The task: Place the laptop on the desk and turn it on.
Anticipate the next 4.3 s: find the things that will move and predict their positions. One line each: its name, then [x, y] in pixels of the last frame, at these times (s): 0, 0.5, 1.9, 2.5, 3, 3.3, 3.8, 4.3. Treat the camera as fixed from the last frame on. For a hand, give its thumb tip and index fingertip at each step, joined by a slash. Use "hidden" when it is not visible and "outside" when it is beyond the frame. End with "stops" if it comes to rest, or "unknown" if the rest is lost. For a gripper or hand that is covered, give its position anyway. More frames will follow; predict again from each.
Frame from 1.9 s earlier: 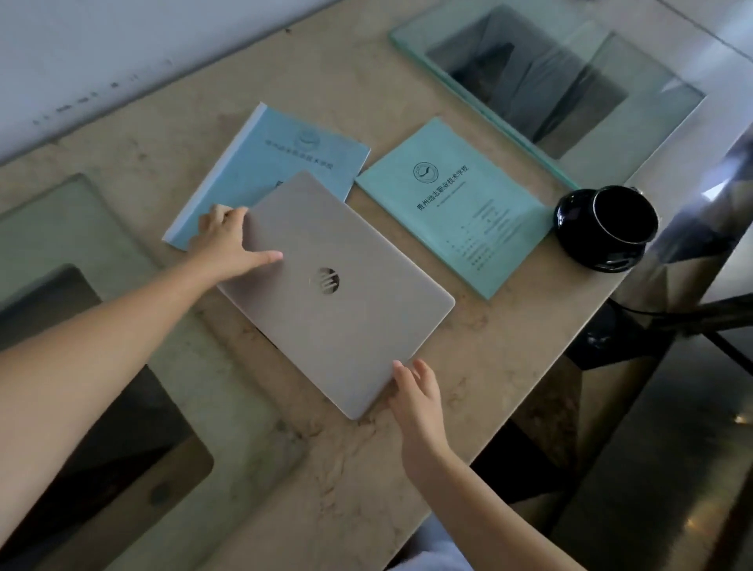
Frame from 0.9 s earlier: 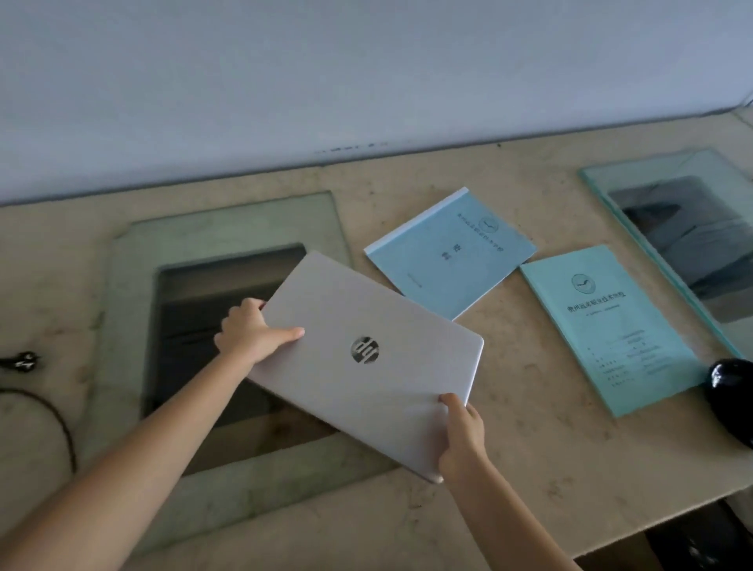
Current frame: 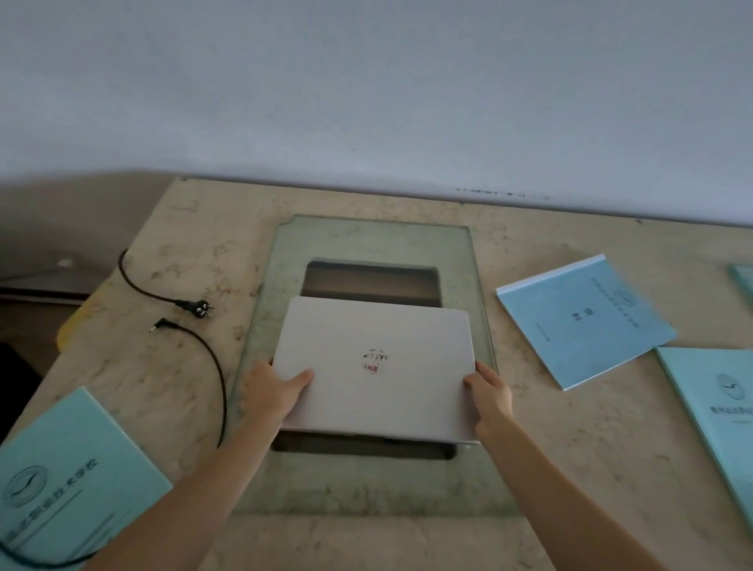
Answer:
silver HP laptop: [374, 369] [376, 370] [377, 367] [378, 363] [375, 364] [379, 341] [376, 328] [376, 328]
left hand: [314, 370]/[281, 365] [302, 380]/[275, 369] [301, 431]/[264, 364] [289, 419]/[271, 362] [295, 415]/[294, 332] [293, 419]/[306, 324] [293, 421]/[295, 324] [293, 422]/[290, 325]
right hand: [469, 378]/[468, 360] [469, 386]/[466, 386] [372, 436]/[370, 383] [373, 420]/[369, 385] [385, 308]/[381, 300] [395, 228]/[390, 232] [399, 185]/[396, 191] [400, 188]/[395, 193]

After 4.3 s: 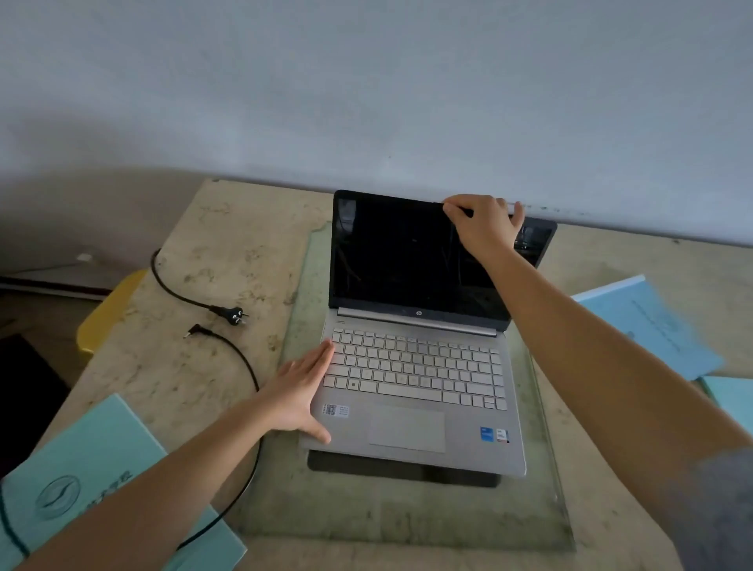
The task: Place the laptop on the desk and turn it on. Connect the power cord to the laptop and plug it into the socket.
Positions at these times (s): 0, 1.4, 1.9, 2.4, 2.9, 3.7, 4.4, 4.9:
black power cord with adapter: hidden [280, 379] [457, 425] [542, 439] [481, 447] [478, 454] [479, 451] [472, 445]
left hand: [332, 440]/[330, 337] [285, 415]/[281, 395] [452, 473]/[452, 444] [537, 494]/[533, 480] [499, 411]/[506, 370] [490, 414]/[481, 339] stops
right hand: [452, 200]/[444, 205] [244, 316]/[227, 303] [425, 336]/[416, 328] [535, 370]/[534, 364] [521, 347]/[521, 347] [519, 348]/[516, 347] [520, 348]/[518, 347] [517, 341]/[511, 339]

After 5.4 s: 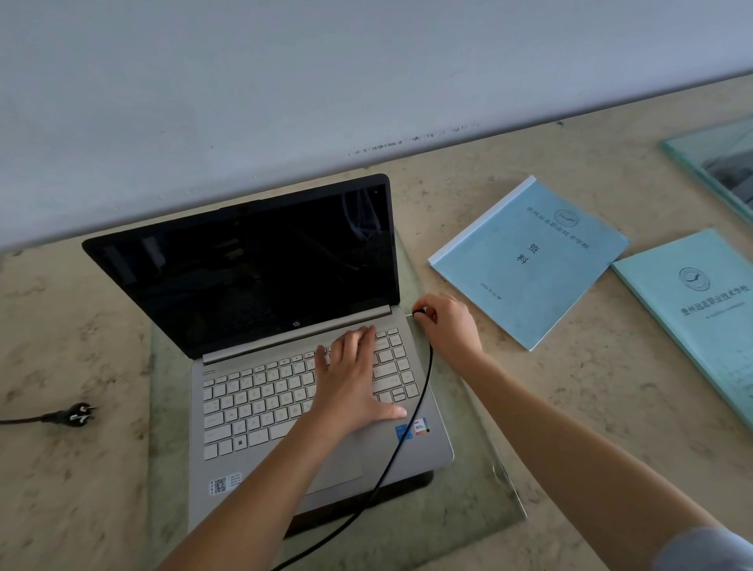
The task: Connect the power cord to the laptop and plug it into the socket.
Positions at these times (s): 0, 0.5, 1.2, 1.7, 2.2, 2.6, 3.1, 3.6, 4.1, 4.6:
black power cord with adapter: [402, 440] [411, 447] [413, 450] [404, 447] [392, 437] [393, 440] [391, 443] [391, 444] [217, 469] [217, 469]
left hand: [407, 409]/[372, 322] [407, 409]/[372, 322] [407, 409]/[372, 322] [407, 409]/[371, 322] [407, 409]/[372, 324] [408, 408]/[371, 323] [408, 408]/[371, 323] [408, 408]/[373, 322] [352, 439]/[319, 360] outside
right hand: [421, 313]/[416, 313] [418, 326]/[418, 323] [415, 332]/[418, 326] [415, 334]/[417, 330] [423, 320]/[424, 317] [412, 319]/[414, 313] [416, 320]/[412, 307] [417, 323]/[413, 310] [418, 362]/[421, 322] [174, 535]/[143, 443]

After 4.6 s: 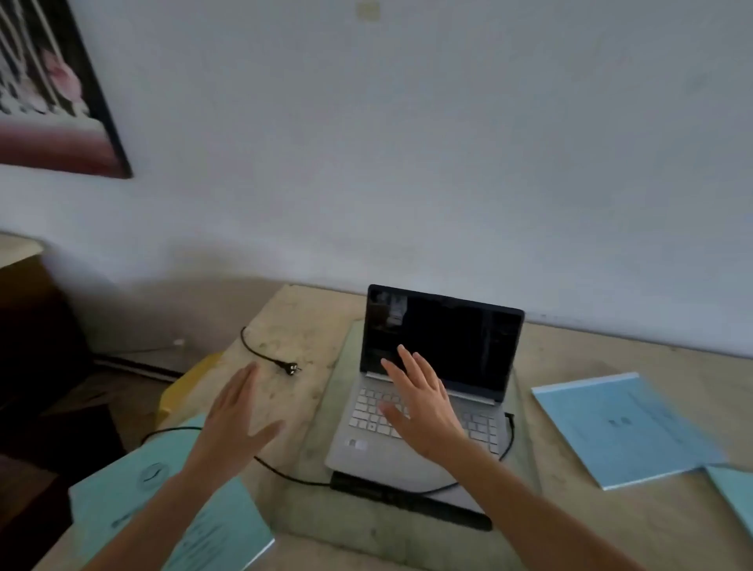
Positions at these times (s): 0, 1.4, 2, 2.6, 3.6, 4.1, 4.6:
black power cord with adapter: [308, 483] [308, 483] [308, 483] [261, 384] [175, 287] [124, 273] [138, 357]
left hand: [289, 418]/[255, 361] outside [194, 379]/[222, 333] [282, 370]/[287, 365] [148, 223]/[157, 223] [84, 217]/[81, 213] [102, 297]/[100, 291]
right hand: [380, 397]/[385, 354] [110, 425]/[148, 375] [208, 356]/[257, 345] [249, 371]/[287, 375] [179, 271]/[209, 259] [136, 238]/[156, 222] [145, 282]/[150, 265]

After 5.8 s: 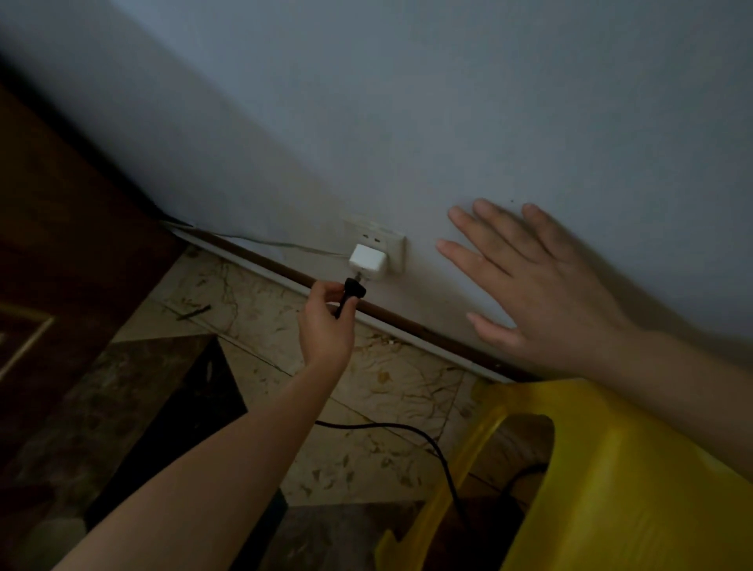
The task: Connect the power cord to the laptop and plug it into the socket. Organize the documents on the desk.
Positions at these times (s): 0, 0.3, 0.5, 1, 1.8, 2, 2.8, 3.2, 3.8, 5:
left hand: [351, 296]/[346, 289] [350, 300]/[347, 293] [353, 300]/[349, 293] [355, 298]/[349, 293] [358, 301]/[350, 296] [355, 297]/[348, 293] [360, 287]/[351, 285] [369, 298]/[342, 281] unknown
right hand: [472, 304]/[452, 230] [472, 303]/[453, 228] [470, 303]/[450, 229] [462, 314]/[444, 239] [464, 309]/[445, 234] [463, 308]/[445, 233] [461, 306]/[445, 233] [473, 341]/[450, 246] unknown

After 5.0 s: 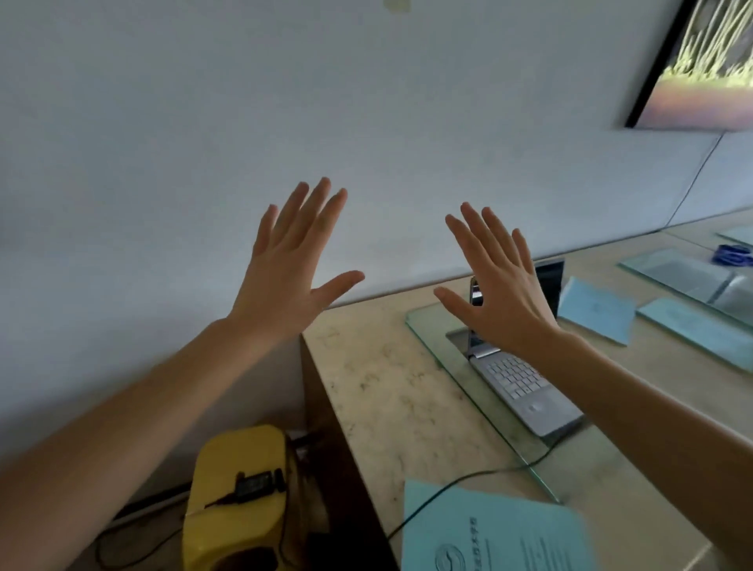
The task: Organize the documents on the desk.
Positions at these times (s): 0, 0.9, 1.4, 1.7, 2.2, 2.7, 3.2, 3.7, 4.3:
teal green booklet: [494, 536] [494, 536] [494, 536] outside outside outside outside outside [735, 442]
left hand: [364, 266]/[340, 191] [438, 458]/[411, 385] [451, 568]/[390, 547] outside outside outside [673, 570]/[670, 558] [749, 478]/[732, 472] [693, 410]/[681, 407]
right hand: [434, 285]/[453, 214] [495, 460]/[498, 394] [512, 550]/[487, 490] [515, 547]/[493, 497] outside/[534, 568] outside outside outside outside

